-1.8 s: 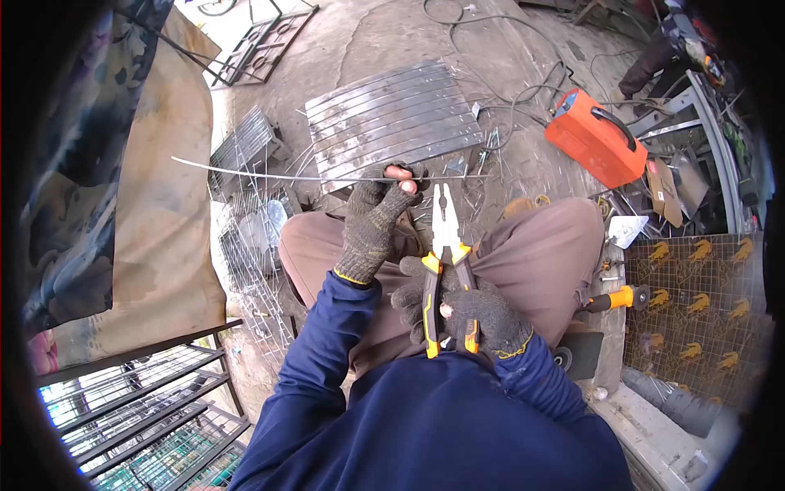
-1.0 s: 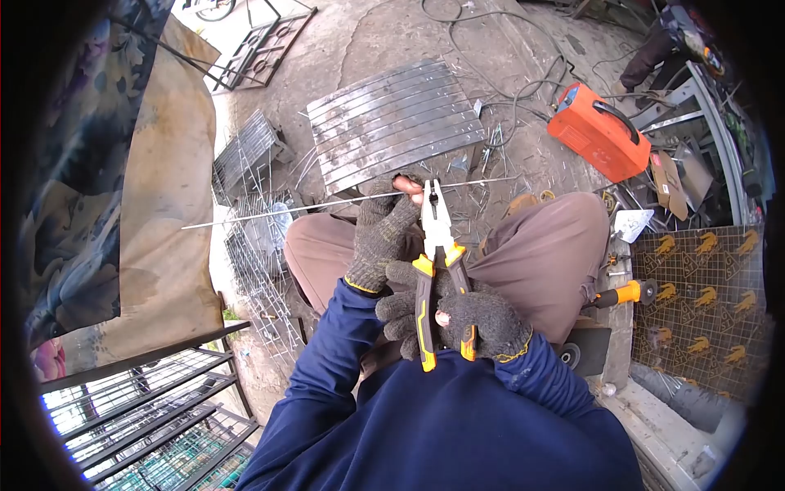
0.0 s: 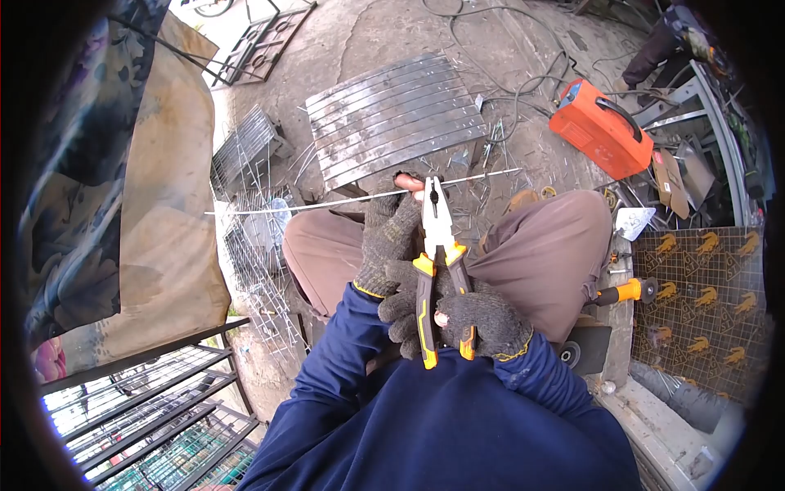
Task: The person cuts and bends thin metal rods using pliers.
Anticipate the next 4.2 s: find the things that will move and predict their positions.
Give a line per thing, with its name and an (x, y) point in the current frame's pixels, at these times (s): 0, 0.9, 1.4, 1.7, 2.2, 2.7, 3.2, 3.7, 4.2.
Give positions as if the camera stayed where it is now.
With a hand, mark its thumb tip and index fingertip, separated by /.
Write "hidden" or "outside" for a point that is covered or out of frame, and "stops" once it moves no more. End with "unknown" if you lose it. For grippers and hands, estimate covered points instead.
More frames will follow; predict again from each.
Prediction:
yellow and black pliers: (439, 263) (457, 275) (474, 263) (497, 255) (499, 260) (484, 256) (487, 258) (503, 256) (493, 243)
thin metal rod: (363, 199) (379, 214) (398, 205) (420, 197) (437, 191) (440, 201) (455, 175) (442, 152) (429, 144)
left hand: (414, 196)/(413, 187) (459, 209)/(442, 220) (483, 200)/(472, 205) (506, 195)/(483, 211) (497, 173)/(483, 195) (485, 182)/(486, 180) (506, 188)/(485, 187) (466, 115)/(467, 171) (466, 136)/(461, 145)
right hand: (432, 315)/(419, 306) (446, 308)/(439, 281) (464, 294)/(462, 275) (490, 275)/(492, 256) (496, 307)/(484, 297) (474, 291)/(456, 271) (479, 298)/(469, 281) (525, 319)/(463, 292) (486, 298)/(473, 284)

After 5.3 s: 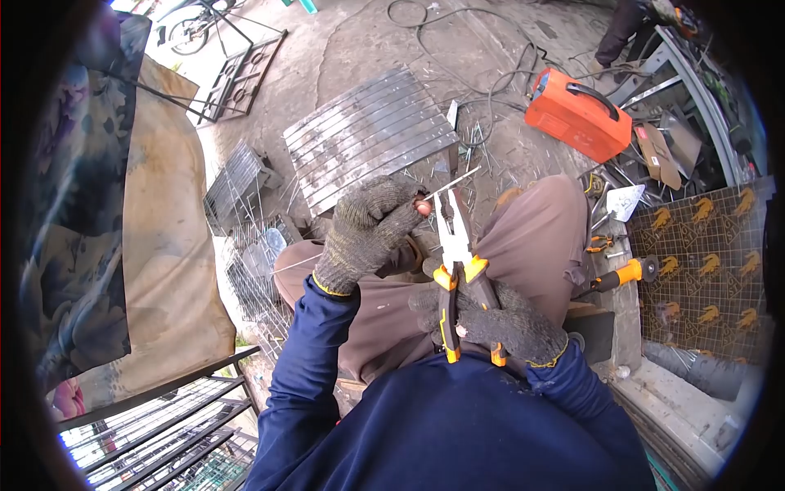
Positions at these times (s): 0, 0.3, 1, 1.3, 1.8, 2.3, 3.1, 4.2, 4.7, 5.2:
yellow and black pliers: (460, 275) (455, 278) (451, 286) (446, 284) (440, 288) (456, 294) (467, 284) (463, 271) (465, 279) (466, 284)
thin metal rod: (380, 222) (378, 226) (363, 231) (361, 231) (341, 241) (354, 237) (358, 218) (359, 229) (365, 231) (367, 228)
left hand: (422, 212)/(418, 200) (412, 218)/(416, 205) (404, 224)/(407, 212) (399, 227)/(400, 216) (416, 223)/(409, 224) (429, 239)/(434, 235) (443, 246)/(422, 250) (422, 227)/(432, 195) (422, 232)/(433, 203) (439, 226)/(443, 230)
right hand: (459, 325)/(439, 289) (452, 334)/(432, 289) (447, 333)/(426, 295) (440, 331)/(420, 294) (433, 326)/(422, 298) (444, 334)/(439, 301) (463, 307)/(461, 284) (465, 314)/(449, 283) (464, 322)/(448, 286) (460, 315)/(458, 288)

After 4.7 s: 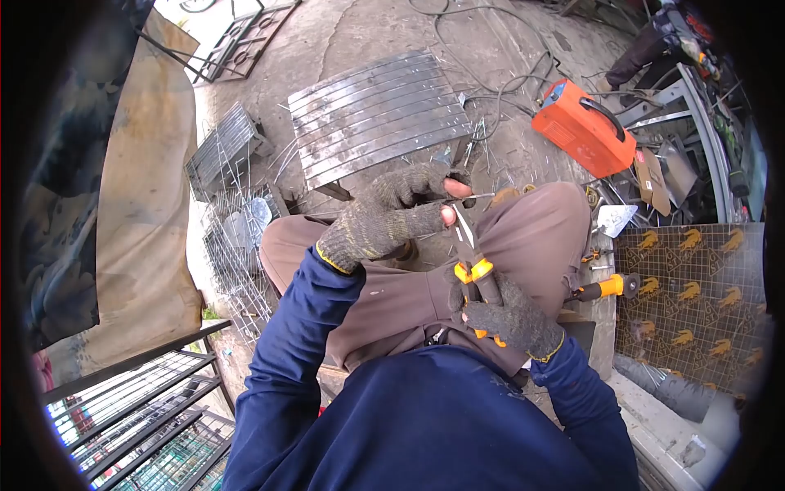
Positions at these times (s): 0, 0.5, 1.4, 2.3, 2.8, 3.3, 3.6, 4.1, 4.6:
yellow and black pliers: (475, 274) (472, 279) (487, 247) (490, 243) (487, 223) (497, 223) (501, 224) (503, 221) (494, 222)
thin metal rod: (380, 211) (381, 209) (388, 158) (364, 129) (284, 61) (328, 80) (319, 46) hidden hidden
left hand: (448, 221)/(461, 193) (470, 217)/(467, 222) (496, 185)/(475, 196) (383, 132)/(403, 136) (185, 76)/(185, 70) (277, 96)/(286, 97) (281, 59)/(281, 67) (267, 212)/(262, 220) (259, 222)/(250, 229)
right hand: (469, 318)/(456, 279) (461, 309)/(463, 283) (482, 275)/(486, 245) (510, 293)/(468, 263) (486, 262)/(477, 248) (490, 263)/(484, 246) (492, 268)/(484, 246) (500, 239)/(502, 223) (491, 236)/(491, 224)

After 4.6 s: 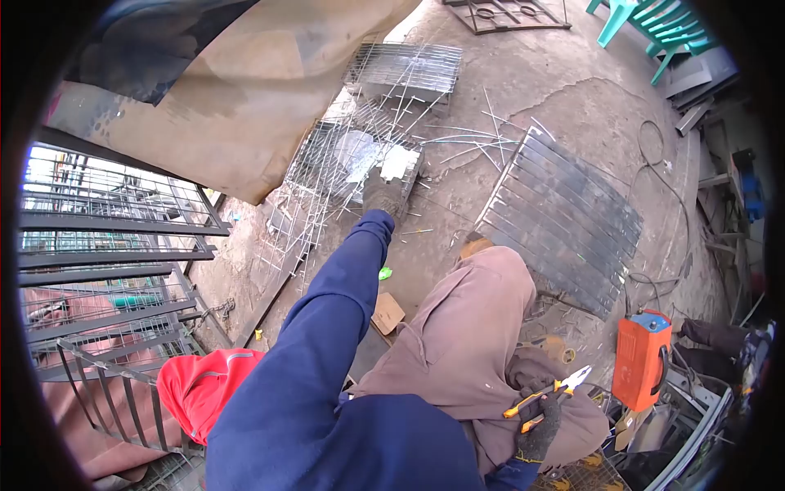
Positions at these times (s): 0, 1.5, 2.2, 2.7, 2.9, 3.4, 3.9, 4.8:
yellow and black pliers: (557, 392) (554, 392) (556, 397) (613, 384) (612, 348) (599, 273) stops
thin metal rod: hidden (418, 73) (620, 217) (686, 310) (610, 342) (621, 210) (628, 214) (626, 214)
left hand: (393, 179)/(377, 172) (448, 182)/(450, 189) (635, 244)/(626, 220) (602, 299)/(576, 289) (564, 258)/(536, 250) (524, 197)/(504, 206) (543, 188)/(520, 206) (541, 188)/(519, 204)
right hand: (548, 400)/(551, 386) (538, 405)/(539, 397) (543, 408)/(544, 400) (602, 398)/(603, 384) (588, 362)/(602, 347) (585, 301)/(607, 285) outside outside

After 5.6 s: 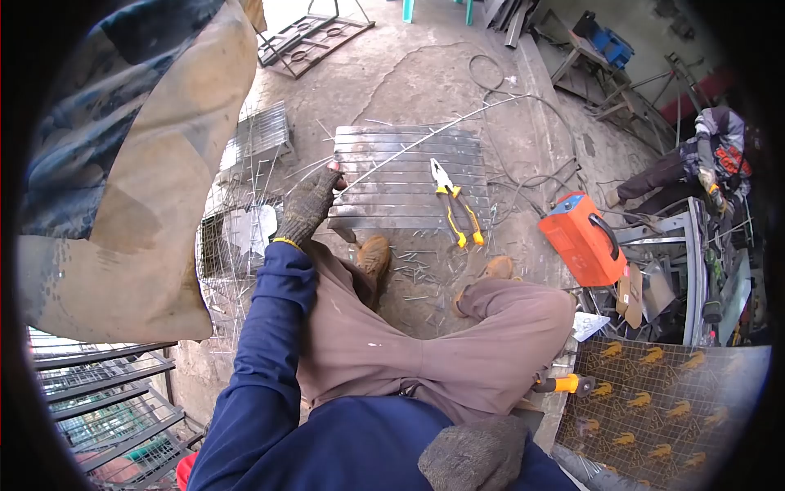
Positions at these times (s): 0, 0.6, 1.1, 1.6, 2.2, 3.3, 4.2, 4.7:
thin metal rod: (426, 137) (427, 138) (436, 137) (437, 137) (431, 143) (433, 152) (466, 221) (431, 216)
left hand: (333, 165)/(338, 190) (333, 166)/(340, 192) (335, 166)/(339, 188) (336, 165)/(340, 189) (336, 167)/(341, 191) (342, 168)/(344, 190) (369, 208)/(354, 214) (446, 242)/(455, 208)
right hand: outside outside outside outside outside outside (513, 226)/(499, 228) (434, 237)/(438, 220)

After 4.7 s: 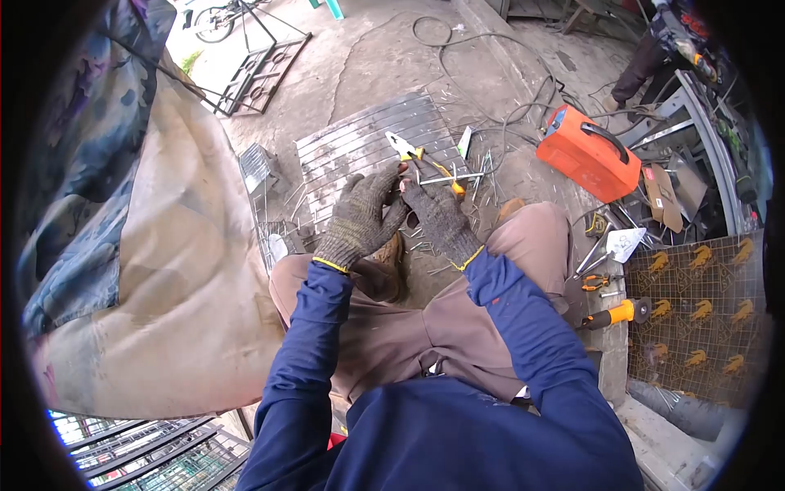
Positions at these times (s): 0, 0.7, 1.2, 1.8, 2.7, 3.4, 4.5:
yellow and black pliers: (418, 158) (423, 176) (423, 223) (415, 230) (410, 233) (409, 239) (407, 249)
thin metal rod: (386, 187) (334, 183) (335, 190) (355, 190) (352, 201) (351, 205) (342, 228)
left hand: (406, 205)/(402, 170) (339, 183)/(346, 182) (348, 189)/(351, 178) (364, 191)/(373, 182) (359, 204)/(368, 195) (357, 207)/(366, 196) (380, 231)/(379, 230)
right hand: (401, 205)/(401, 188) (423, 201)/(425, 163) (425, 258)/(424, 222) (419, 269)/(411, 226) (420, 265)/(410, 222) (415, 270)/(403, 254) (407, 275)/(415, 266)

